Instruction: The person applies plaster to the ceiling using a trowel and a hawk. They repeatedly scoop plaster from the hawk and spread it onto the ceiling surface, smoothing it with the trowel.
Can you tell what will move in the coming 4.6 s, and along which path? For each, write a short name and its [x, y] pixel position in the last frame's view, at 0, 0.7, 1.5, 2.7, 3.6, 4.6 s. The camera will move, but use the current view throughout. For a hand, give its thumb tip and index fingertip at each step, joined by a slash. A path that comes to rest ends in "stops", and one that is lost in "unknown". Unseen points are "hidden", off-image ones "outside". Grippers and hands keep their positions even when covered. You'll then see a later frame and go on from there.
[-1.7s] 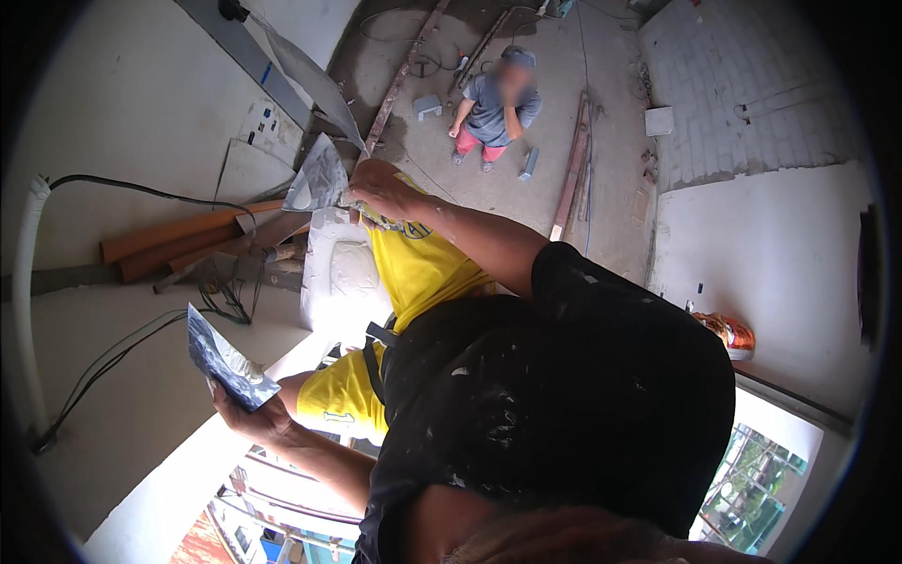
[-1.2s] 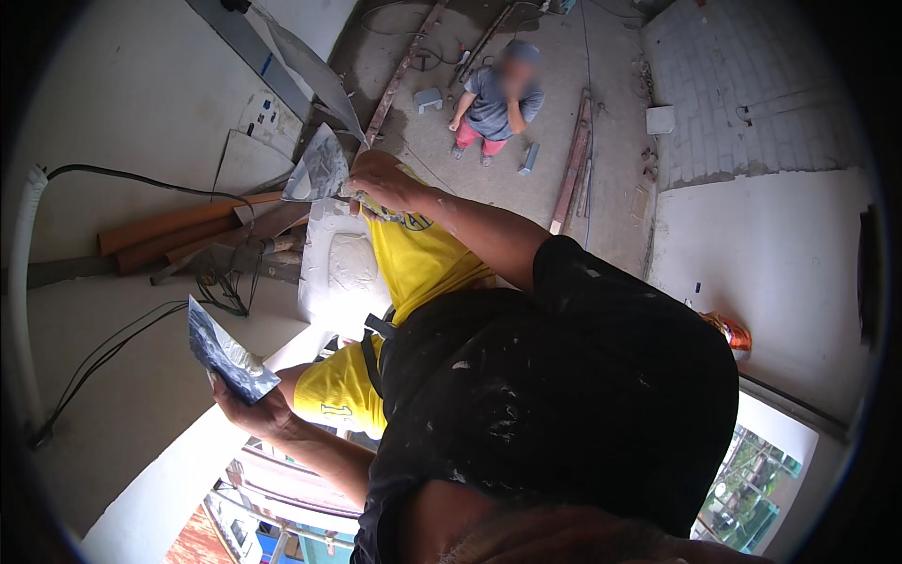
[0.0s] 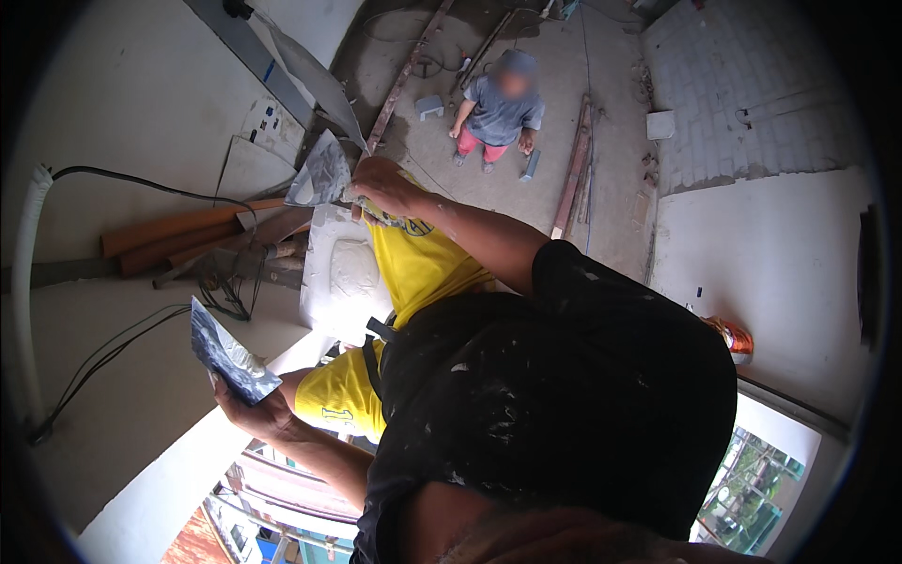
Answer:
right hand: [355, 198]/[363, 202] [356, 191]/[363, 201] [359, 196]/[363, 196] [360, 185]/[362, 188] [357, 180]/[362, 180] [365, 193]/[354, 202]

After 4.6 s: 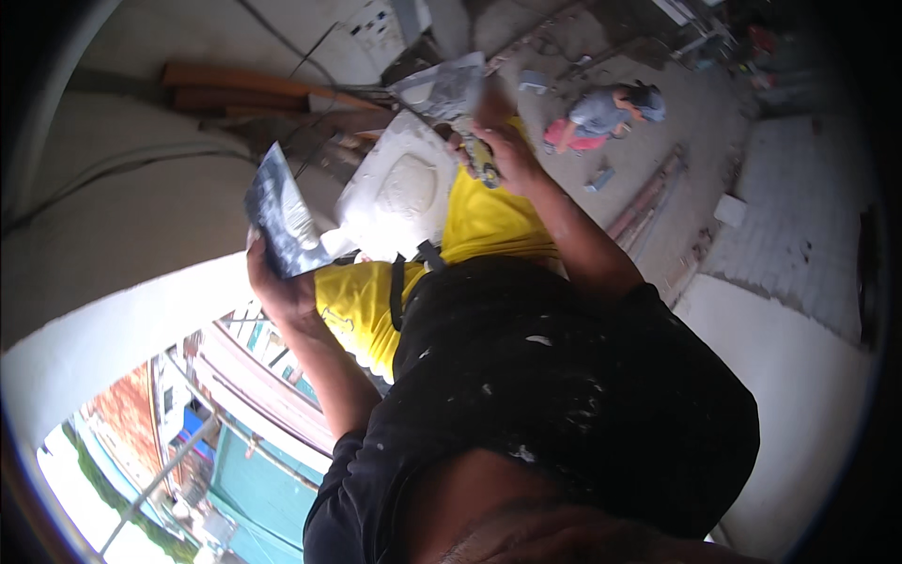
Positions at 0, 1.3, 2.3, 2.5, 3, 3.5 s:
rectangular steel plastering blade: [283, 216] [284, 174] [327, 188] [333, 159] [221, 182] hidden
wide putty knife with plaster-crusted handle: [448, 96] [392, 169] [395, 162] [390, 142] [452, 71] [452, 64]
left hand: [255, 241]/[263, 212] [270, 204]/[258, 182] [312, 207]/[300, 212] [297, 201]/[293, 193] [221, 214]/[209, 194] unknown
right hand: [475, 127]/[459, 129] [441, 183]/[447, 204] [441, 188]/[449, 204] [446, 165]/[449, 189] [471, 92]/[468, 106] [463, 86]/[461, 98]

